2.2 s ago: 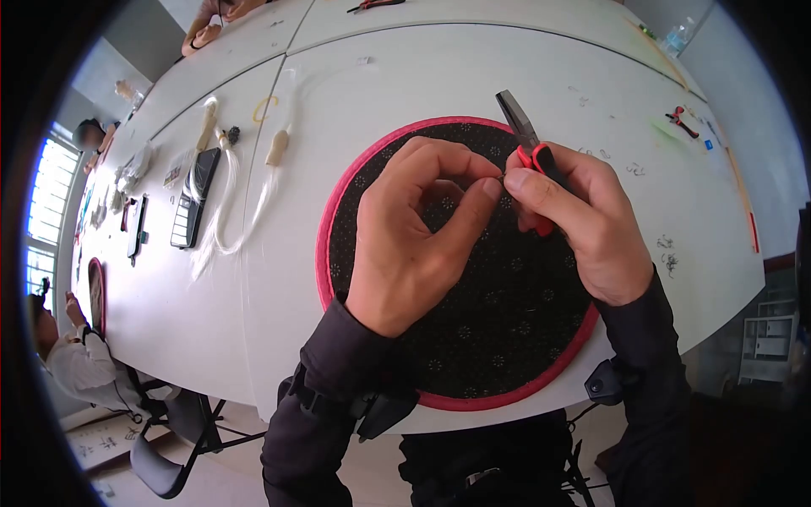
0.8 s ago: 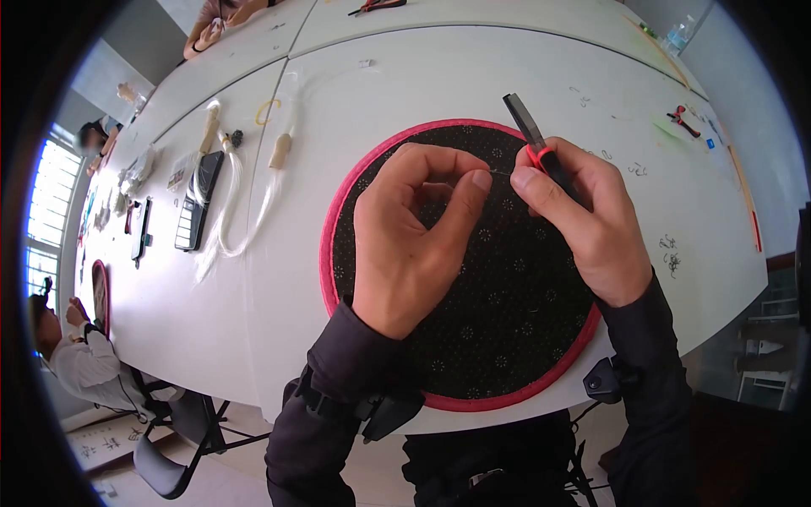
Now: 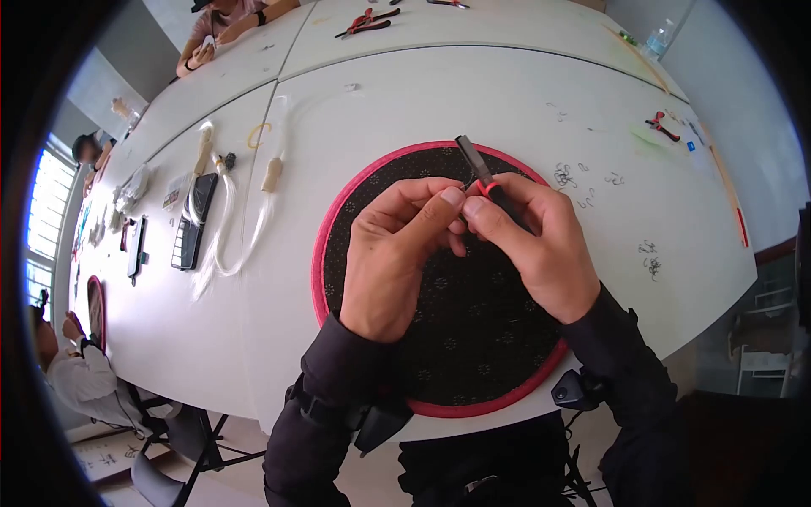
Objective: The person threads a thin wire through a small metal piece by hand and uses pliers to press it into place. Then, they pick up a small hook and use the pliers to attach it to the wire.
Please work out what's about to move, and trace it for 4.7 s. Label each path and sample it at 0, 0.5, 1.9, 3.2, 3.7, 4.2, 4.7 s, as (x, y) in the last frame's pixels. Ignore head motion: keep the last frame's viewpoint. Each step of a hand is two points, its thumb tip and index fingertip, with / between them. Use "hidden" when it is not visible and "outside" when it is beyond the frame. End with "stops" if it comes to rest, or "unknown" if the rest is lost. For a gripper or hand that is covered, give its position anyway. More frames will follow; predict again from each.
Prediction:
red and black flat-nose pliers: (488, 185) (493, 179) (502, 178) (479, 200) (472, 206) stops
thin wire: (464, 194) (473, 193) (471, 202) (435, 175) (433, 180) stops
left hand: (445, 192)/(458, 188) (459, 199)/(472, 194) (453, 207)/(451, 205) (423, 182)/(422, 194) (427, 184)/(425, 194) stops
right hand: (475, 201)/(468, 210) (488, 188)/(469, 212) (483, 199)/(485, 218) (467, 206)/(484, 225) (458, 213)/(479, 228) stops

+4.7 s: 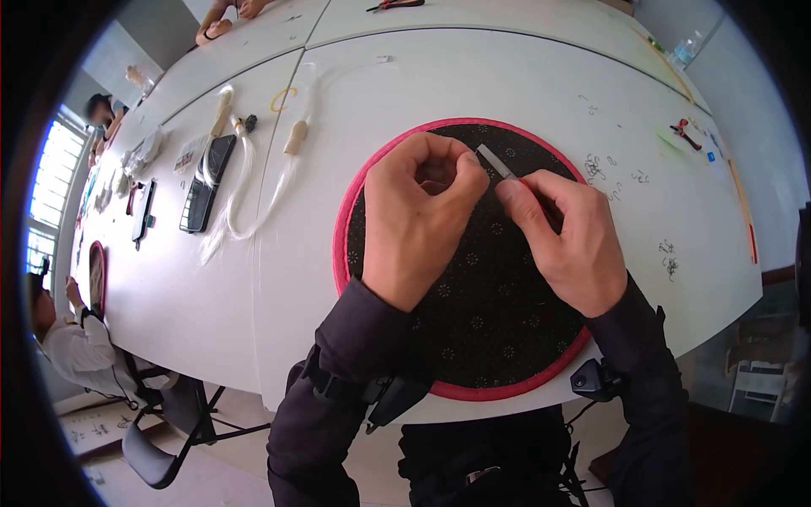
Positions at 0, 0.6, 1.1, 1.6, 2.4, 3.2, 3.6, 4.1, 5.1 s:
red and black flat-nose pliers: (514, 180) (546, 158) (550, 153) (549, 154) (555, 154) (563, 152) (556, 154) (561, 152) (519, 174)
thin wire: (476, 152) (518, 183) (520, 179) (520, 181) (522, 178) (524, 185) (523, 182) (526, 180) (483, 144)
small metal piece: hidden hidden hidden hidden (523, 176) (529, 175) (523, 176) (528, 174) (482, 142)
left hand: (472, 157)/(466, 166) (502, 182)/(511, 191) (501, 177)/(511, 187) (507, 183)/(512, 192) (502, 180)/(513, 185) (501, 183)/(516, 183) (506, 181)/(514, 187) (500, 177)/(514, 185) (470, 149)/(477, 160)
right hand: (502, 190)/(516, 204) (529, 178)/(518, 190) (532, 173)/(524, 184) (532, 178)/(528, 189) (540, 170)/(528, 182) (541, 174)/(520, 174) (535, 175)/(520, 177) (541, 170)/(526, 178) (513, 183)/(513, 210)

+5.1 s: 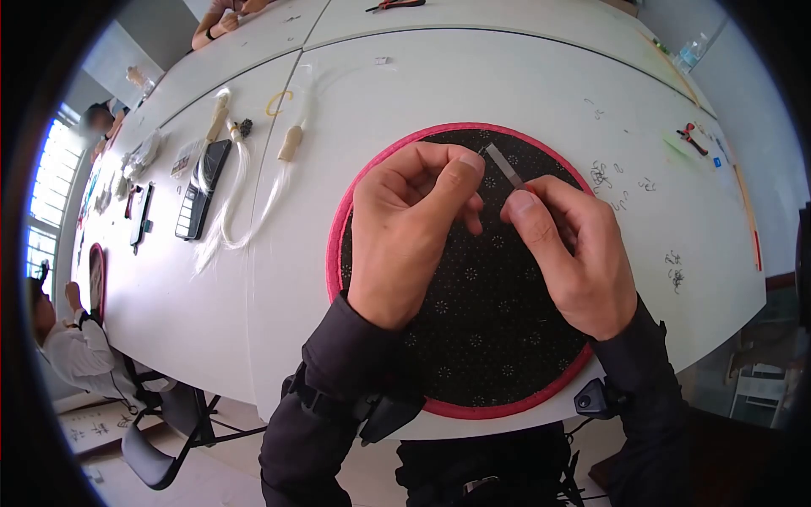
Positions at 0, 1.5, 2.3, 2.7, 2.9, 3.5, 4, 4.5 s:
red and black flat-nose pliers: (522, 188) (544, 179) (554, 186) (561, 182) (559, 182) (545, 189) (540, 198) (543, 206)
thin wire: (484, 155) (513, 185) (523, 203) (532, 198) (532, 197) (502, 162) (491, 167) (489, 170)
small metal piece: (483, 152) hidden hidden hidden hidden (502, 159) (493, 167) hidden
left hand: (470, 160)/(477, 172) (495, 179)/(506, 183) (507, 207)/(518, 172) (520, 205)/(519, 187) (525, 205)/(522, 188) (490, 174)/(484, 171) (478, 164)/(476, 163) (477, 156)/(473, 159)
right hand: (516, 198)/(516, 226) (522, 198)/(512, 207) (547, 207)/(535, 229) (553, 203)/(539, 227) (549, 203)/(538, 228) (543, 194)/(532, 244) (537, 202)/(538, 259) (537, 211)/(543, 262)

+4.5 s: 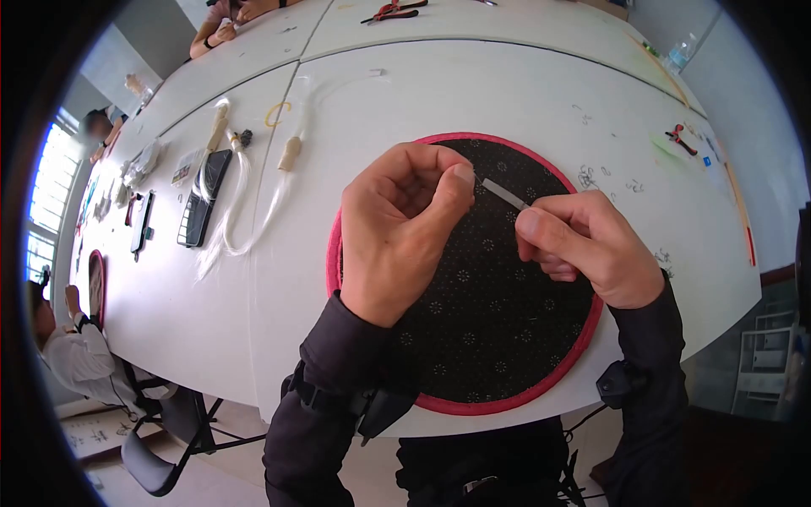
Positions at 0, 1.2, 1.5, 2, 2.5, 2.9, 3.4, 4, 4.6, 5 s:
red and black flat-nose pliers: (527, 209) (563, 174) (562, 172) (561, 170) (554, 174) (549, 178) (553, 173) (519, 266) (502, 267) (502, 267)
thin wire: (476, 177) (534, 202) (536, 202) (532, 200) (533, 206) (527, 203) (525, 199) (389, 129) (491, 151) (511, 177)
left hand: (465, 165)/(462, 167) (523, 206)/(525, 198) (526, 203)/(527, 199) (518, 206)/(517, 201) (530, 214)/(524, 198) (517, 199)/(508, 190) (508, 200)/(504, 190) (379, 132)/(401, 149) (461, 157)/(474, 177) (483, 176)/(491, 192)
right hand: (521, 214)/(529, 262) (554, 192)/(530, 211) (556, 189)/(529, 208) (557, 183)/(535, 213) (551, 191)/(543, 229) (544, 194)/(524, 211) (548, 184)/(530, 213) (516, 298)/(516, 258) (513, 191)/(511, 187) (542, 174)/(532, 194)

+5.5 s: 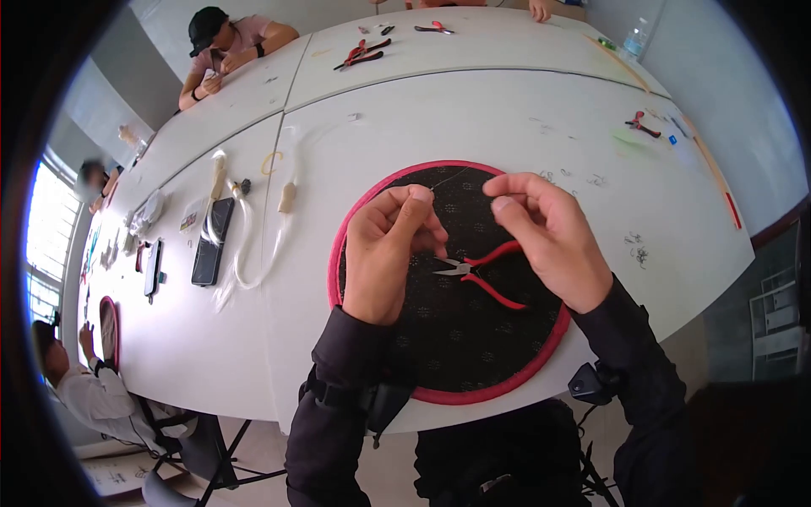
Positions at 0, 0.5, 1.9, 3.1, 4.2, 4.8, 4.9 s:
thin wire: (447, 180) (463, 201) hidden (473, 194) hidden (426, 237) (432, 238)
left hand: (422, 188)/(433, 206) (453, 203)/(457, 211) (442, 202)/(445, 193) (433, 207)/(442, 205) (152, 174)/(158, 179) (367, 247)/(361, 250) (367, 242)/(365, 243)
right hand: (500, 197)/(491, 199) (472, 207)/(471, 208) (734, 209)/(733, 222) (512, 195)/(514, 192) (440, 249)/(445, 249) (495, 237)/(484, 254) (518, 244)/(512, 260)

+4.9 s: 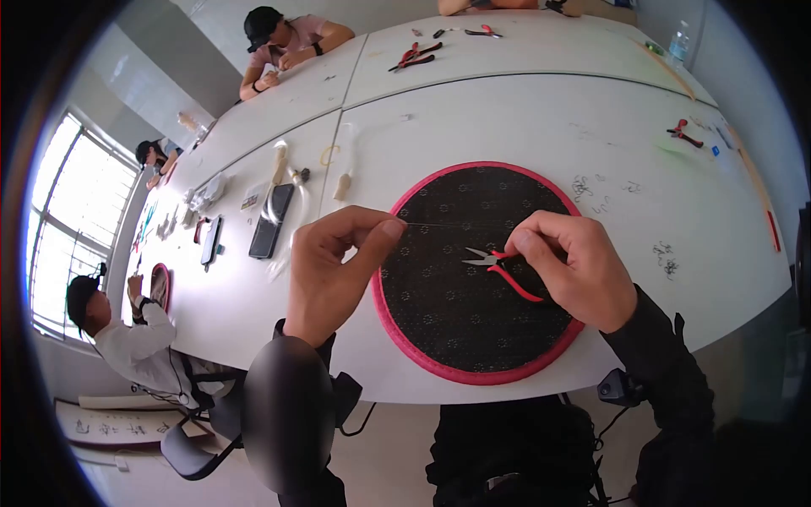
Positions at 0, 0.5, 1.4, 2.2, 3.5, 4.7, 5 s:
thin wire: (450, 227) (432, 219) hidden hidden hidden (494, 189) (498, 192)
small metal hook: hidden hidden hidden (579, 173) (562, 153) (487, 190) (498, 193)
left hand: (395, 226)/(396, 227) (418, 220)/(417, 220) (547, 165)/(547, 157) (573, 172)/(578, 167) (561, 146)/(557, 145) (481, 190)/(485, 187) (489, 199)/(493, 197)
right hand: (525, 237)/(522, 252) (561, 230)/(564, 183) (635, 132)/(622, 139) (632, 133)/(618, 137) (616, 139)/(603, 148) (508, 188)/(503, 196) (506, 190)/(502, 200)

